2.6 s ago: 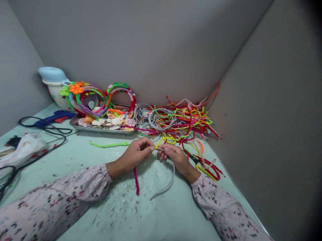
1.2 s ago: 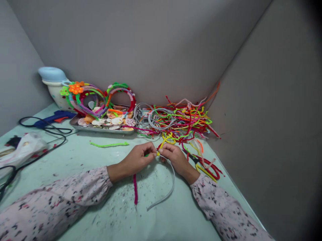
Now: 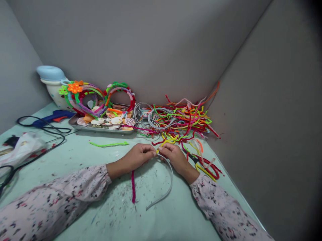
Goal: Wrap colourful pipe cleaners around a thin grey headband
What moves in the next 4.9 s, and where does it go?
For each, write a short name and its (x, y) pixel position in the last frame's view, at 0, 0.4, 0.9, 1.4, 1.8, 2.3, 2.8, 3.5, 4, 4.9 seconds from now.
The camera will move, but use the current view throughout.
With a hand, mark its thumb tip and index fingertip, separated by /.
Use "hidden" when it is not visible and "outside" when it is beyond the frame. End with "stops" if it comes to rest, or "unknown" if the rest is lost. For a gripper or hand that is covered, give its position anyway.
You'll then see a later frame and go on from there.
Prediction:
yellow pipe cleaner: (167, 141) (170, 142) (173, 142) (175, 145) (177, 150) (174, 168) (175, 164) (169, 175) (172, 170) (167, 176)
left hand: (157, 153)/(156, 158) (157, 153)/(156, 157) (157, 152)/(156, 157) (155, 151)/(156, 155) (154, 151)/(155, 154) (154, 150)/(154, 153) (153, 148)/(152, 151) (155, 148)/(149, 155) (153, 151)/(149, 156) (155, 151)/(152, 156)
right hand: (159, 148)/(161, 154) (160, 147)/(161, 153) (160, 148)/(161, 153) (160, 149)/(160, 154) (160, 152)/(158, 155) (159, 159)/(155, 156) (159, 155)/(155, 151) (161, 157)/(153, 155) (160, 155)/(157, 154) (160, 155)/(158, 154)

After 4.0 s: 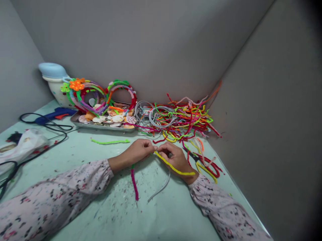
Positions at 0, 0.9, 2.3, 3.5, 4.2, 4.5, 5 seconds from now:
thin grey headband, partly wrapped in magenta and green: (157, 151) (158, 152) (158, 153) (161, 144) (161, 148) (161, 150) (160, 156)
yellow pipe cleaner: (173, 168) (167, 174) (161, 176) (163, 165) (170, 167) (170, 168) (155, 156)
left hand: (154, 149)/(150, 154) (156, 149)/(153, 154) (155, 151)/(154, 154) (154, 145)/(154, 147) (156, 149)/(155, 152) (155, 151)/(154, 153) (153, 157)/(151, 158)
right hand: (161, 153)/(158, 152) (161, 153)/(159, 152) (163, 152)/(159, 152) (160, 148)/(157, 145) (160, 151)/(157, 149) (159, 153)/(157, 152) (159, 158)/(154, 157)

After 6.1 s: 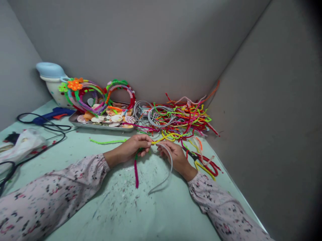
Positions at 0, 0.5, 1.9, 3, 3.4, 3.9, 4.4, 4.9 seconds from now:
yellow pipe cleaner: (163, 139) (165, 138) (167, 136) (171, 140) (172, 153) (171, 154) (163, 172) (170, 169)
left hand: (153, 145)/(151, 145) (155, 145)/(152, 148) (154, 145)/(151, 149) stops

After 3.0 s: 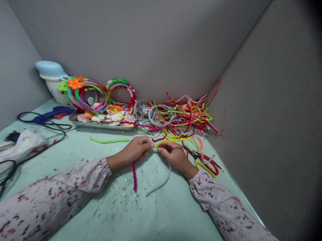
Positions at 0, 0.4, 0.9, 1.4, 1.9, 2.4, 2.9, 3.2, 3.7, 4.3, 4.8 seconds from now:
yellow pipe cleaner: (172, 140) (172, 153) (172, 154) (164, 172) (171, 169) (166, 173) (160, 175) (159, 176) (159, 175) (161, 173) (161, 170)

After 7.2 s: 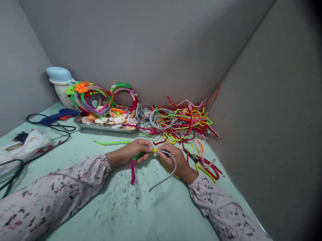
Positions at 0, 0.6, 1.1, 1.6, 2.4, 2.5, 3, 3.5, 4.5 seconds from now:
yellow pipe cleaner: (166, 167) (157, 152) (156, 153) (156, 153) (159, 145) (159, 145) (163, 141) (166, 138) (169, 137)

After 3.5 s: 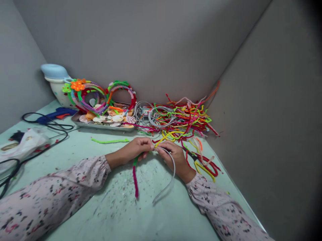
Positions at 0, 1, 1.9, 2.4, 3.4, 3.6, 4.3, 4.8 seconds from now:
yellow pipe cleaner: (165, 137) (168, 136) (172, 143) (172, 150) (172, 157) (171, 157) (170, 161) (170, 159)

